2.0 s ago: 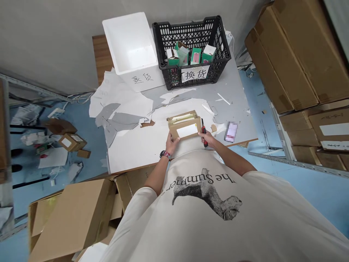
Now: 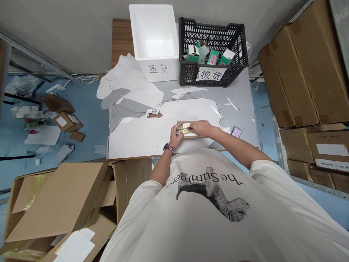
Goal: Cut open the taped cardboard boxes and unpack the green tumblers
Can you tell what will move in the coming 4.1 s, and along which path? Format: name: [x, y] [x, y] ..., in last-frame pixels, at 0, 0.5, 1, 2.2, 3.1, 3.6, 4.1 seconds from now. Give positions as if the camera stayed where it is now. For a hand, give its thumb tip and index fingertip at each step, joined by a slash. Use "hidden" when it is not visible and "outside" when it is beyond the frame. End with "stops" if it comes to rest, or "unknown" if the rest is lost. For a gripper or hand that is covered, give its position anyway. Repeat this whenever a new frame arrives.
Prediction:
small taped cardboard box: [188, 130] [190, 130] [193, 129] stops
red and black utility knife: [190, 129] [192, 128] [214, 128] [228, 135] [214, 129] [213, 139] [213, 134]
left hand: [183, 133]/[181, 124] [184, 133]/[182, 124] [184, 133]/[182, 124] [182, 134]/[183, 125] [194, 130]/[198, 123] stops
right hand: [192, 130]/[192, 130] [195, 131]/[194, 130] [206, 133]/[207, 131] [229, 138]/[229, 136] [213, 131]/[213, 125] [213, 143]/[213, 136] [215, 138]/[214, 131]

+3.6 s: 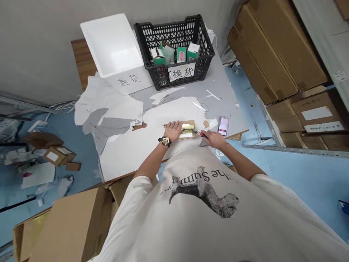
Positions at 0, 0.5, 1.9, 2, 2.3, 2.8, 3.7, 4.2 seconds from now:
red and black utility knife: [203, 135] [201, 129] [211, 126] [206, 128] [201, 127] [208, 132] [205, 132] [202, 130]
left hand: [182, 128]/[184, 122] [183, 129]/[184, 123] [184, 130]/[184, 125] [186, 133]/[186, 129] [190, 136]/[190, 130] stops
right hand: [203, 138]/[202, 131] [203, 133]/[201, 126] [209, 125]/[207, 124] [205, 124]/[204, 124] [201, 126]/[199, 130] [209, 130]/[208, 134] [205, 130]/[206, 135] [204, 130]/[204, 134]

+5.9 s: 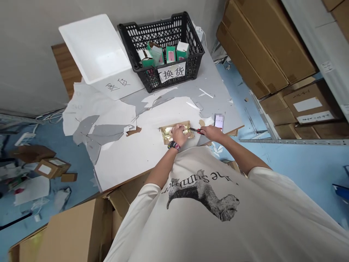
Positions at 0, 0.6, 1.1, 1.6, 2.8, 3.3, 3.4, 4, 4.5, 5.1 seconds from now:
red and black utility knife: [199, 131] [197, 130] [199, 131] [196, 131] [208, 124] [154, 140] [151, 142] [156, 144] [156, 146] [158, 148]
left hand: [189, 133]/[188, 131] [189, 132]/[188, 131] [188, 132]/[188, 132] [187, 133]/[186, 132] [187, 130]/[185, 123] [158, 138]/[153, 136] [154, 141]/[150, 140] [157, 147]/[157, 142] [156, 148]/[159, 143] [158, 150]/[161, 145]
right hand: [201, 130]/[202, 133] [201, 130]/[202, 135] [202, 131]/[202, 135] [198, 131]/[200, 132] [209, 122]/[205, 120] [175, 136]/[170, 131] [172, 140]/[169, 133] [172, 139]/[170, 138] [173, 140]/[172, 141] [174, 141]/[173, 141]

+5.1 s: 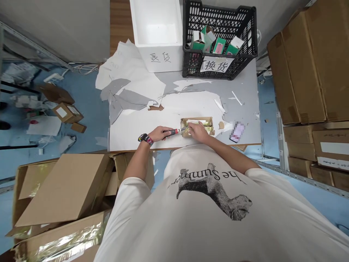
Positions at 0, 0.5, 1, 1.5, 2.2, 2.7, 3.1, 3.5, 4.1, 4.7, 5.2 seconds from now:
red and black utility knife: [172, 132] [172, 137] [159, 134] [175, 136] [180, 131] [176, 132] [173, 127] [174, 125] [157, 128] [154, 124] [154, 124]
left hand: [173, 133]/[176, 130] [172, 138]/[174, 136] [163, 136]/[161, 128] [172, 141]/[175, 133] [177, 137]/[179, 130] [175, 136]/[177, 129] [171, 131]/[176, 126] [170, 128]/[175, 124] [156, 133]/[155, 126] [186, 130]/[188, 127] [190, 134]/[197, 130]
right hand: [190, 131]/[189, 131] [191, 131]/[188, 131] [190, 128]/[183, 121] [192, 126]/[184, 121] [191, 123]/[185, 119] [191, 124]/[184, 120] [191, 124]/[185, 121] [192, 124]/[185, 122] [196, 123]/[192, 124] [203, 132]/[200, 127] [198, 140]/[196, 132]

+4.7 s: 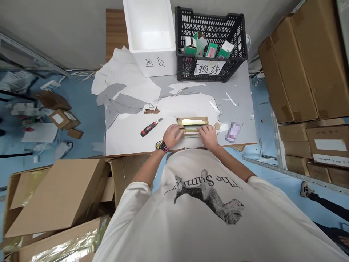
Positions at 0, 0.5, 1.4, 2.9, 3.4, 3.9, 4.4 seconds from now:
small taped cardboard box: [193, 127] [197, 131] [201, 130] [197, 137] [200, 118] [201, 102] [193, 101]
green tumbler carton: hidden [196, 129] [196, 129] [191, 124] [181, 103] [177, 100] hidden
left hand: [181, 132]/[184, 130] [186, 136]/[192, 132] [189, 131]/[193, 127] [188, 132]/[185, 120] [188, 110]/[185, 103] [185, 108]/[181, 98] unknown
right hand: [199, 134]/[195, 128] [194, 141]/[192, 134] [204, 127]/[200, 121] [202, 132]/[203, 129] [205, 118]/[203, 119] [209, 106]/[206, 106] [210, 105]/[210, 102]

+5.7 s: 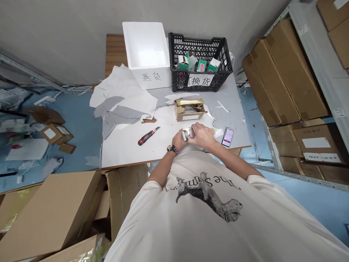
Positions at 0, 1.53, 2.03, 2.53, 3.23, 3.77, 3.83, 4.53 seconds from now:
pale green tumbler with steel lid: [189, 133] [196, 116] [199, 115] [195, 116] [194, 117] [208, 117] [205, 119] [192, 130]
left hand: [188, 140]/[185, 131] [193, 118]/[200, 120] [194, 119]/[201, 118] [194, 121]/[193, 116] [198, 130]/[188, 115] [187, 143]/[188, 132] [186, 144]/[188, 133] [185, 141]/[180, 135]
right hand: [190, 136]/[191, 131] [196, 105]/[190, 98] [201, 104]/[192, 103] [193, 108]/[193, 96] [193, 117]/[196, 98] [209, 119]/[216, 105] [206, 122]/[212, 108] [189, 135]/[191, 122]

